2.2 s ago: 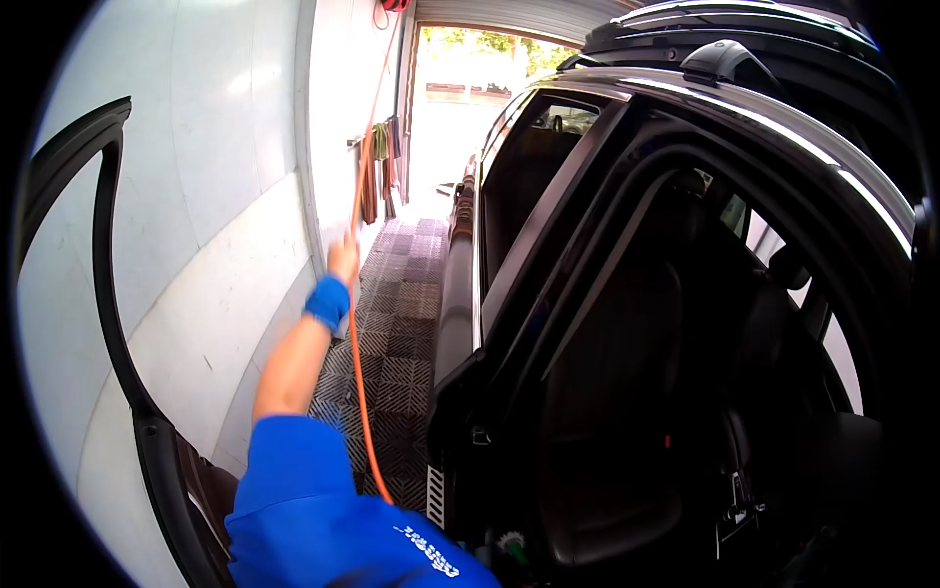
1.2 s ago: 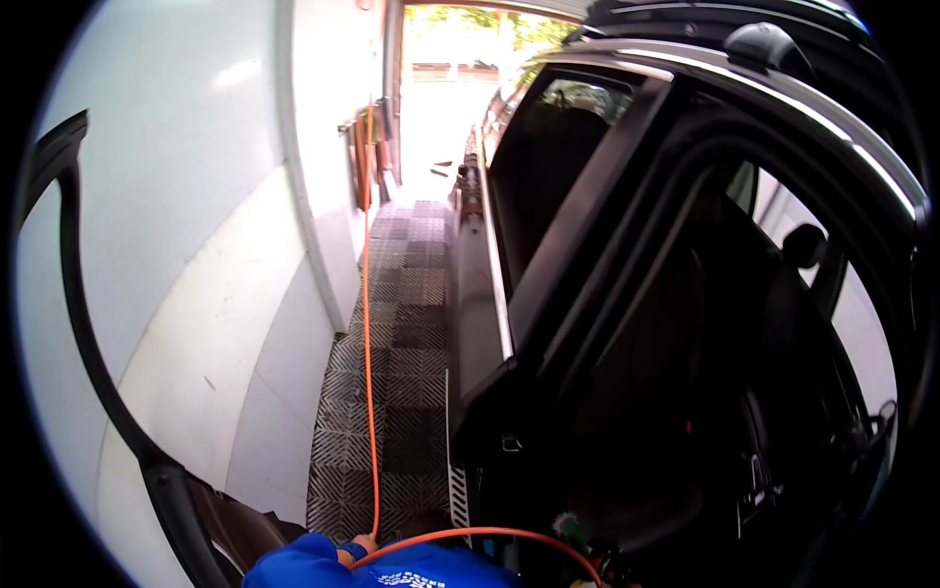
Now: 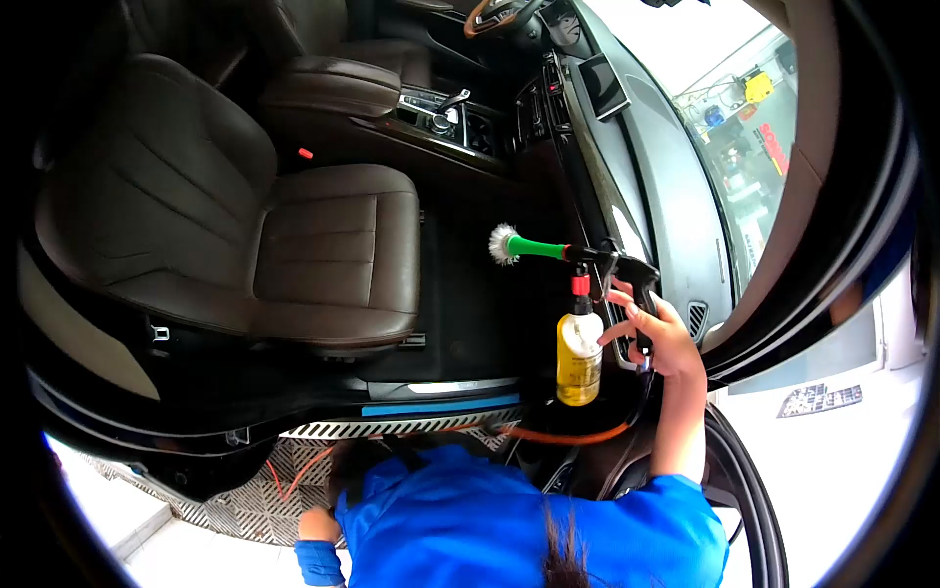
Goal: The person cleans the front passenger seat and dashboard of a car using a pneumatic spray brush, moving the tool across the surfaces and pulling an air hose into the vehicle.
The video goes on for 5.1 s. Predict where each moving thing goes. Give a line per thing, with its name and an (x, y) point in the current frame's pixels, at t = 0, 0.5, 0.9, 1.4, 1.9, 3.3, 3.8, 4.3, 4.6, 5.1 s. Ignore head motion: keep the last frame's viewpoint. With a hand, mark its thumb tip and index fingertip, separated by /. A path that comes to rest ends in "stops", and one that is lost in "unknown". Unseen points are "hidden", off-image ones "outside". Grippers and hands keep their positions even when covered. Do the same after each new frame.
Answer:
pneumatic spray brush with yellow bottle: (580, 288) (645, 201) (654, 84) (644, 56) (633, 49) (699, 136) (721, 185) (743, 258) (729, 196) (677, 98)
orange air hose: (514, 432) (533, 363) (577, 224) (640, 208) (642, 193) (652, 294) (632, 358) (614, 432) (622, 392) (619, 256)
left hand: (332, 513)/(325, 515) (354, 218)/(348, 222) (356, 211)/(334, 208) stops
right hand: (632, 304)/(617, 287) (674, 222)/(683, 212) (675, 86)/(680, 86) (651, 46)/(656, 46) (637, 42)/(643, 38) (704, 126)/(707, 125) (728, 169)/(732, 174) (751, 233)/(754, 236) (738, 176)/(739, 182) (689, 89)/(691, 92)

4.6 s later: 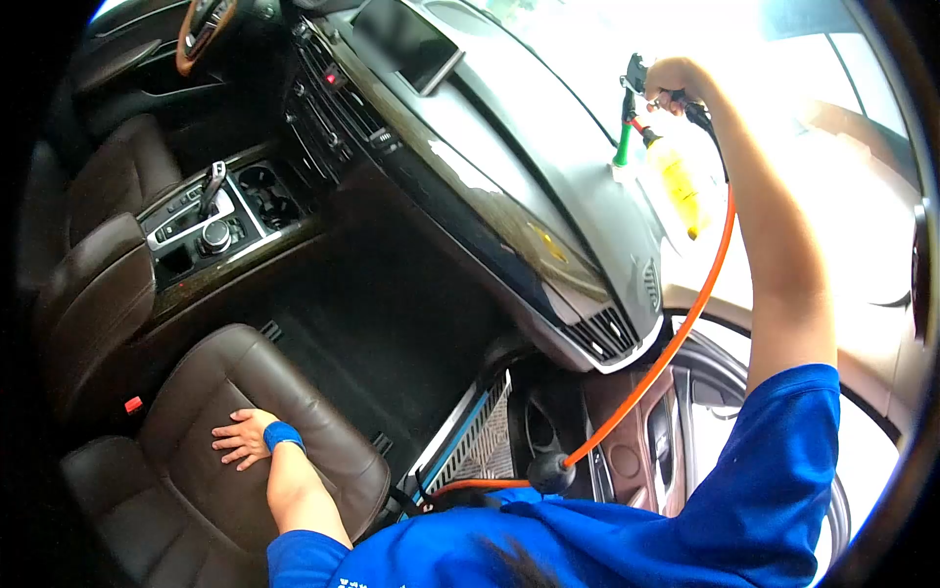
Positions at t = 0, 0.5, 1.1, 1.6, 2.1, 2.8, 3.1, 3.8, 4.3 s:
pneumatic spray brush with yellow bottle: (640, 128) (532, 16) outside (563, 32) outside (546, 25) outside (546, 48) (578, 55)
orange air hose: (629, 404) (548, 274) (567, 267) (601, 314) (561, 264) (596, 289) (541, 250) (643, 374) (588, 342)
right hand: (645, 99)/(650, 107) outside/(551, 2) outside (578, 11)/(578, 13) outside (558, 5)/(557, 6) outside (593, 23)/(586, 15) (598, 37)/(602, 35)

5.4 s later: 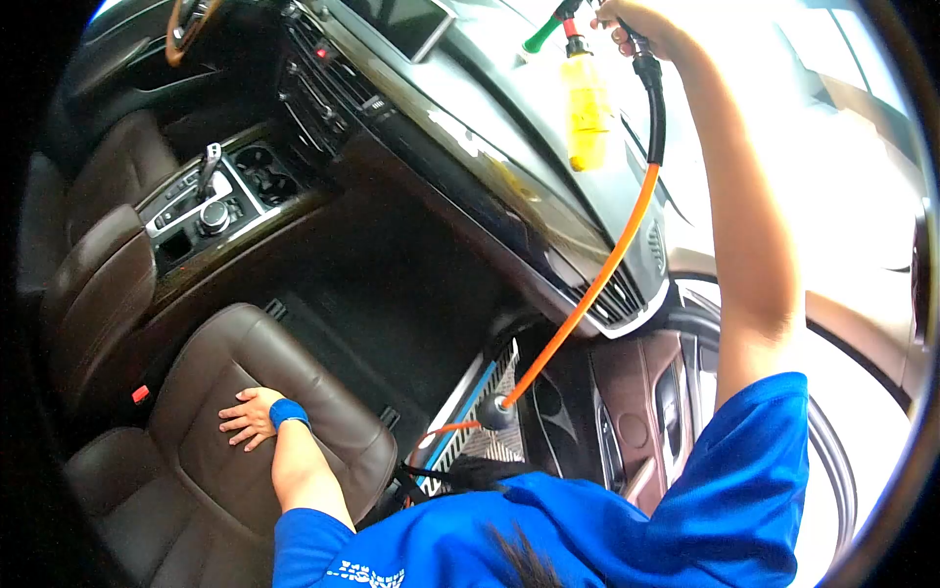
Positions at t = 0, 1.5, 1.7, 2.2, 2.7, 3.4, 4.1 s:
pneumatic spray brush with yellow bottle: (573, 34) (694, 273) (700, 306) (551, 123) (549, 135) (597, 249) (683, 356)
orange air hose: (566, 329) (587, 480) (586, 491) (555, 418) (567, 425) (586, 443) (609, 487)
right hand: (603, 23)/(598, 31) (721, 300)/(741, 263) (726, 333)/(736, 305) (595, 142)/(614, 104) (596, 154)/(614, 114) (633, 309)/(644, 268) (705, 402)/(716, 381)

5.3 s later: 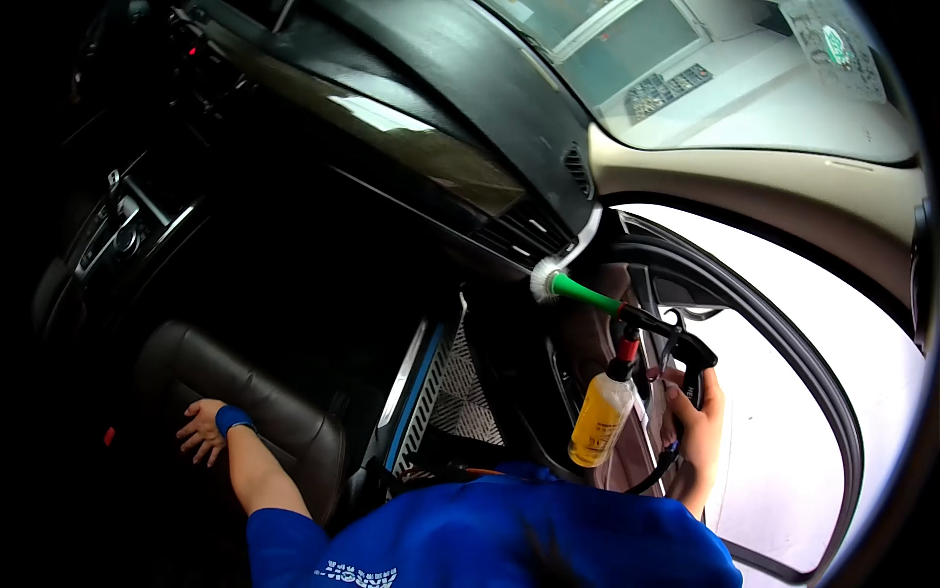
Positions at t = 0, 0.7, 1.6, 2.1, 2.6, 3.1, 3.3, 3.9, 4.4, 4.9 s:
pneumatic spray brush with yellow bottle: (626, 353) (474, 212) outside (155, 15) (149, 49) (158, 81) (196, 119) (215, 133) (177, 173) (137, 169)
orange air hose: (485, 472) (464, 463) (266, 269) (246, 242) (218, 277) (200, 324) (235, 371) (239, 367) (242, 367) (245, 305)
right hand: (674, 387)/(673, 372) (554, 275)/(543, 213) outside (165, 0)/outside (155, 42)/(157, 35) (175, 103)/(176, 76) (221, 151)/(219, 122) (245, 174)/(249, 144) (207, 198)/(201, 173) (155, 156)/(155, 147)

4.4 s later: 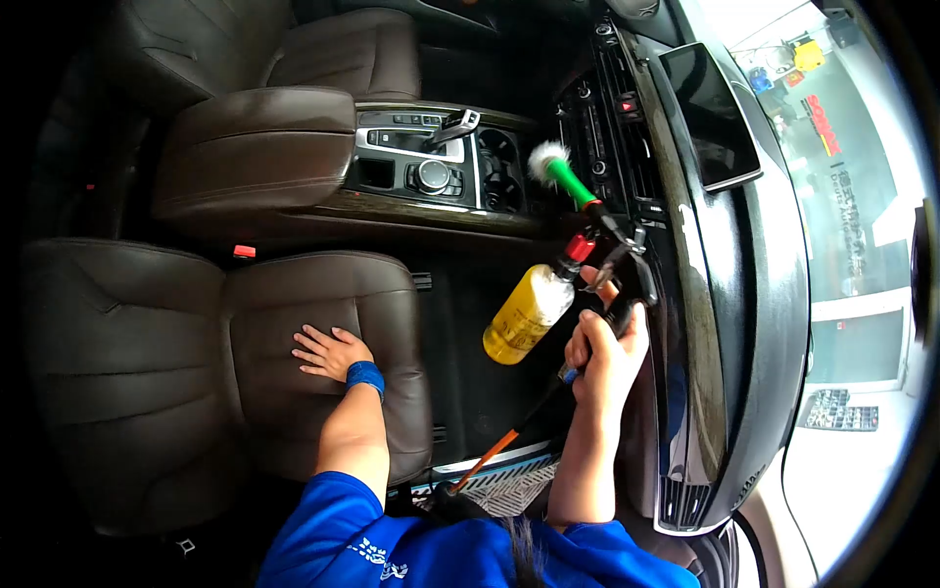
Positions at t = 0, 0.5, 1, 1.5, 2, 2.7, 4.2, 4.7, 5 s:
pneumatic spray brush with yellow bottle: (577, 253) (517, 161) (536, 205) (530, 183) (546, 171) (502, 199) (413, 188) (502, 281) (453, 239)
orange air hose: (486, 457) (508, 384) (543, 411) (503, 383) (498, 375) (497, 403) (458, 390) (485, 453) (457, 447)
right hand: (586, 314)/(596, 281) (545, 177)/(549, 166) (564, 215)/(571, 203) (552, 193)/(559, 178) (556, 173)/(567, 159) (538, 227)/(533, 203) (459, 219)/(452, 184) (536, 320)/(542, 285) (506, 284)/(504, 241)

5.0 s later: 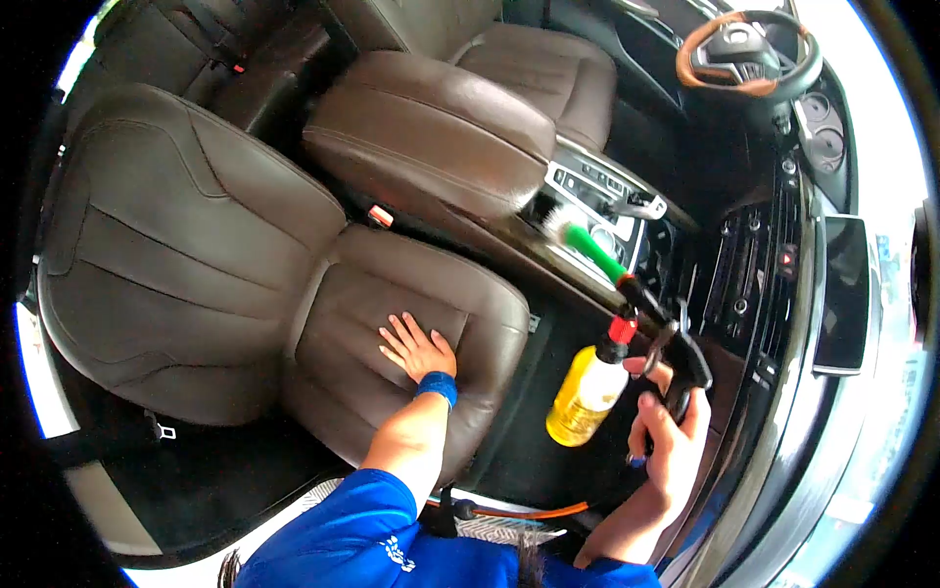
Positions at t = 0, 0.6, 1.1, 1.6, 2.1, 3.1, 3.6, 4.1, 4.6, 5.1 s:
pneumatic spray brush with yellow bottle: (620, 334) (487, 270) (350, 244) (501, 323) (582, 398) (531, 561) (496, 573) (399, 578) (330, 558) (309, 582)
orange air hose: (526, 514) (478, 466) (516, 471) (537, 473) (551, 474) outside (346, 583) (274, 566) (246, 560) (241, 572)
left hand: (433, 334)/(404, 313) (432, 332)/(402, 313) (433, 330)/(406, 311) (433, 332)/(408, 313) (434, 331)/(409, 313) (411, 371)/(410, 353) outside outside outside/(311, 573) outside/(294, 581)
right hand: (647, 398)/(661, 357) (553, 314)/(553, 250) (356, 299)/(342, 248) (505, 393)/(508, 333) (584, 431)/(598, 403) outside/(556, 571) outside/(514, 582) (436, 583)/(419, 577) (415, 542)/(408, 536) (437, 476)/(409, 450)

